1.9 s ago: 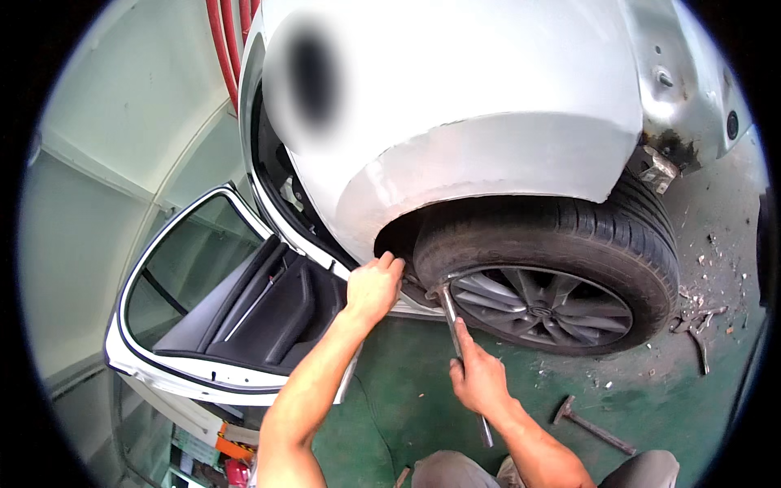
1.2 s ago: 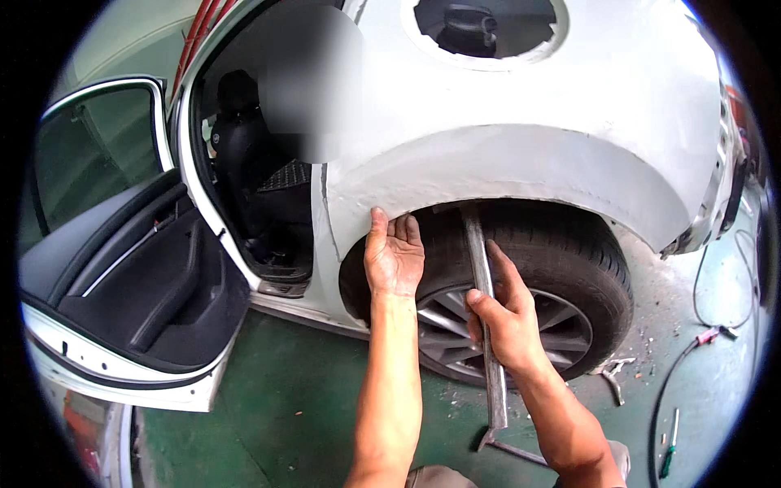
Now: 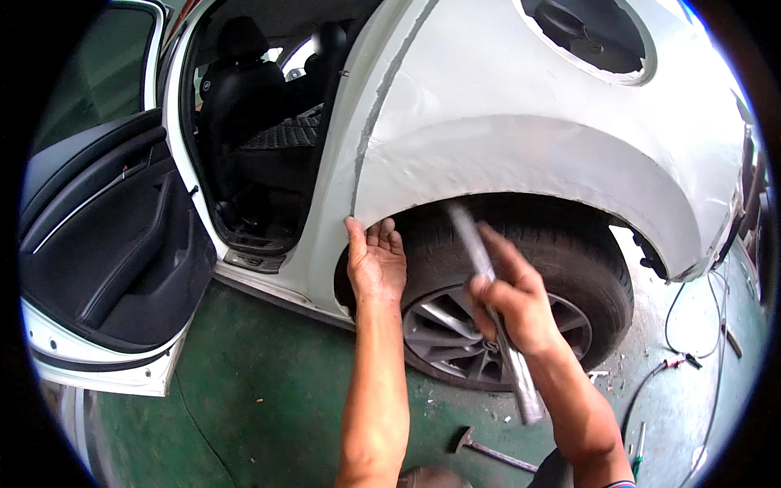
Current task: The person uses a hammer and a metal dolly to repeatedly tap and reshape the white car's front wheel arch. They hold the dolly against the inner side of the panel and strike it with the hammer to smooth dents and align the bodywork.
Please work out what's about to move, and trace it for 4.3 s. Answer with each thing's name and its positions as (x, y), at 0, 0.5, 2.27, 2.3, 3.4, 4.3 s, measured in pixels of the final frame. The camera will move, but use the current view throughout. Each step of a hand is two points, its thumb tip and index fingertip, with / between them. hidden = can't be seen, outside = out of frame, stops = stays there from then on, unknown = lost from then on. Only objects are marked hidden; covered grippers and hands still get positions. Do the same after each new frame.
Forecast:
steel body hammer with metal handle: (491, 299) (509, 331) (459, 247) (464, 254) (434, 280) (410, 262)
left hand: (344, 219)/(365, 211) (359, 227)/(373, 211) (380, 221)/(390, 212) (379, 219)/(390, 211) (325, 265)/(348, 253) (329, 266)/(349, 254)
right hand: (475, 284)/(479, 234) (501, 364)/(504, 326) (448, 294)/(470, 278) (451, 297)/(471, 278) (457, 294)/(437, 262) (431, 277)/(416, 244)

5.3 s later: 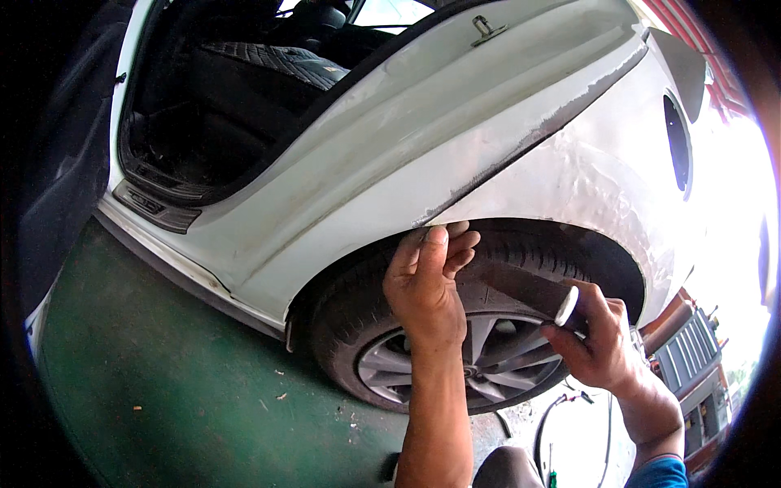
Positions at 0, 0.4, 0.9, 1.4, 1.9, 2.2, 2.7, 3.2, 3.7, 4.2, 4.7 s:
steel body hammer with metal handle: (555, 303) (480, 301) (466, 285) (497, 287) (510, 284) (519, 255) (558, 301) (573, 281) (584, 282) (591, 282) (600, 285)
left hand: (434, 228)/(447, 220) (386, 229)/(442, 219) (357, 240)/(435, 219) (423, 214)/(450, 206) (432, 208)/(447, 206) (439, 212)/(449, 202) (515, 195)/(503, 185) (476, 175)/(473, 176) (484, 175)/(489, 171) (552, 185)/(530, 194) (548, 180)/(533, 180)
right hand: (545, 333)/(559, 296) (482, 332)/(509, 305) (474, 312)/(504, 292) (498, 317)/(517, 291) (512, 305)/(538, 287) (519, 289)/(542, 271) (555, 331)/(567, 301) (572, 313)/(588, 296) (582, 310)/(592, 305) (590, 314)/(593, 306) (602, 309)/(596, 307)

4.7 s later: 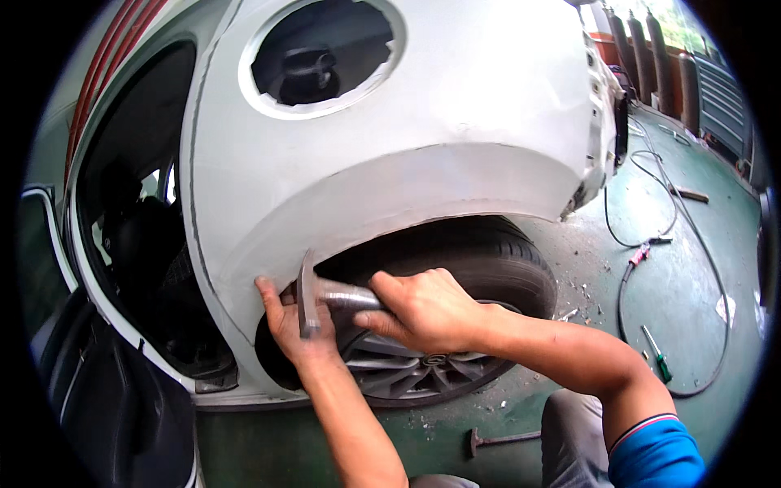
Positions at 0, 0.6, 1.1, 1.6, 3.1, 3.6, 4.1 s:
steel body hammer with metal handle: (354, 298) (440, 268) (495, 269) (553, 297) (555, 315) (617, 345) (611, 327)
left hand: (255, 281)/(278, 260) (348, 223)/(353, 211) (355, 225)/(358, 209) (470, 209)/(468, 203) (509, 209)/(506, 213) (534, 236)/(541, 227) (516, 250)/(524, 237)
right hand: (363, 321)/(392, 300) (444, 293)/(472, 275) (494, 293)/(518, 272) (545, 313)/(556, 299) (558, 331)/(563, 322) (614, 357)/(626, 355) (609, 338)/(623, 345)

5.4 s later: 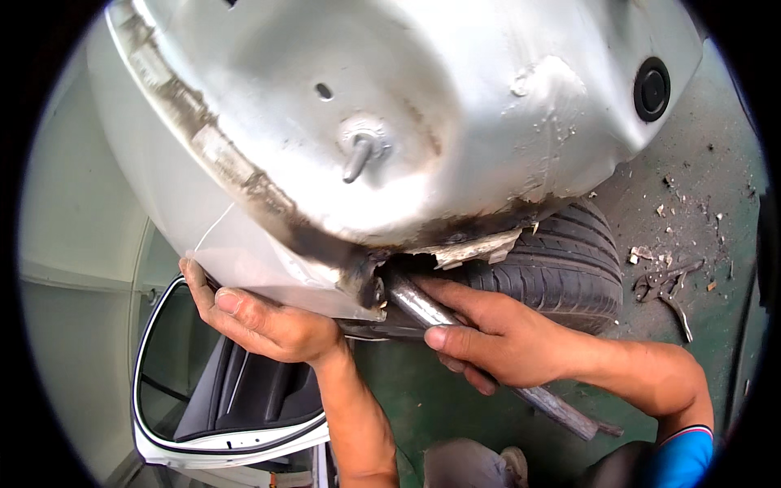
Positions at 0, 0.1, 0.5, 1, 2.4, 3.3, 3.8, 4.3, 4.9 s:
steel body hammer with metal handle: (458, 332) (455, 330) (455, 322) (513, 349) (470, 346) (479, 347) (472, 353) (526, 388) (451, 406)
left hand: (219, 296)/(192, 260) (217, 294)/(194, 257) (217, 301)/(195, 258) (217, 305)/(192, 263) (222, 315)/(195, 267) (294, 302)/(319, 273) (297, 305)/(319, 280) (325, 307)/(331, 290) (312, 293)/(313, 270)
right hand: (431, 336)/(412, 291) (431, 332)/(412, 291) (440, 329)/(424, 306) (453, 299)/(453, 295) (442, 350)/(436, 302) (474, 373)/(488, 348) (466, 373)/(481, 344) (517, 405)/(529, 378) (460, 420)/(451, 399)

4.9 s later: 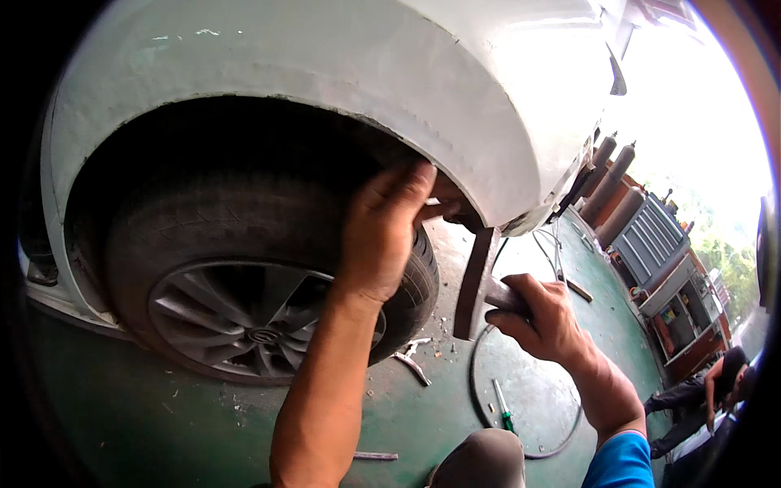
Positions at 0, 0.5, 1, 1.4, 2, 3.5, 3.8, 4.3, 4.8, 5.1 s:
steel body hammer with metal handle: (503, 296) (462, 308) (458, 265) (459, 260) (455, 276) (466, 258) (478, 239) (470, 259) (431, 312) (471, 246)
left hand: (423, 165)/(442, 157) (385, 128)/(406, 128) (351, 125)/(371, 119) (330, 115)/(348, 110) (262, 99)/(309, 96) (384, 111)/(395, 137) (381, 113)/(393, 136) stops
right hand: (490, 320)/(504, 291) (458, 324)/(455, 285) (473, 284)/(471, 252) (467, 286)/(470, 253) (466, 301)/(466, 268) (468, 295)/(461, 254) (484, 275)/(476, 228) (474, 291)/(473, 255) (444, 333)/(454, 313) (461, 276)/(470, 246)

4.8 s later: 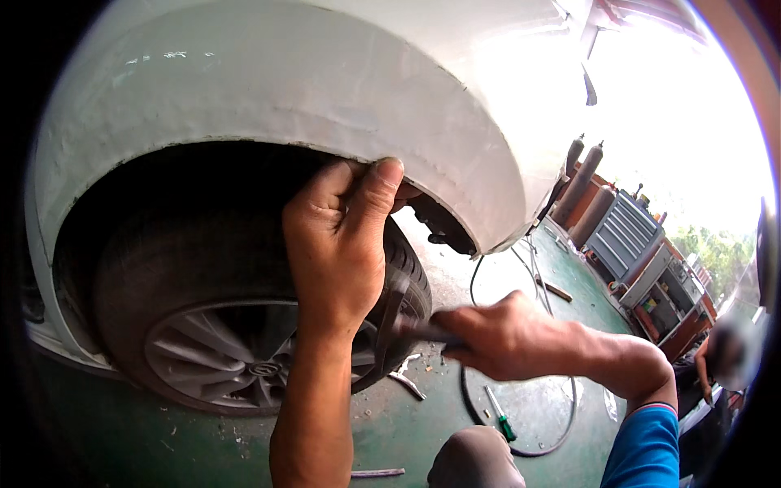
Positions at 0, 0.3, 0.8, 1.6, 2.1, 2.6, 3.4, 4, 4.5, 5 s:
steel body hammer with metal handle: (437, 333) (469, 269) (439, 316) (428, 363) (467, 278) (450, 346) (470, 325) (471, 386) (464, 401) (449, 420)
left hand: (391, 165)/(397, 176) (393, 160)/(399, 171) (394, 162)/(397, 178) (395, 161)/(395, 183) (394, 161)/(394, 177) (395, 160)/(396, 180) (387, 161)/(390, 180) (452, 226)/(445, 226) (455, 228)/(451, 226) (471, 246)/(462, 234)
right hand: (451, 351)/(458, 332) (463, 298)/(467, 269) (450, 337)/(460, 317) (446, 366)/(449, 351) (466, 304)/(469, 282) (462, 352)/(456, 327) (472, 350)/(475, 326) (480, 404)/(479, 385) (475, 417)/(473, 400) (457, 434)/(455, 419)

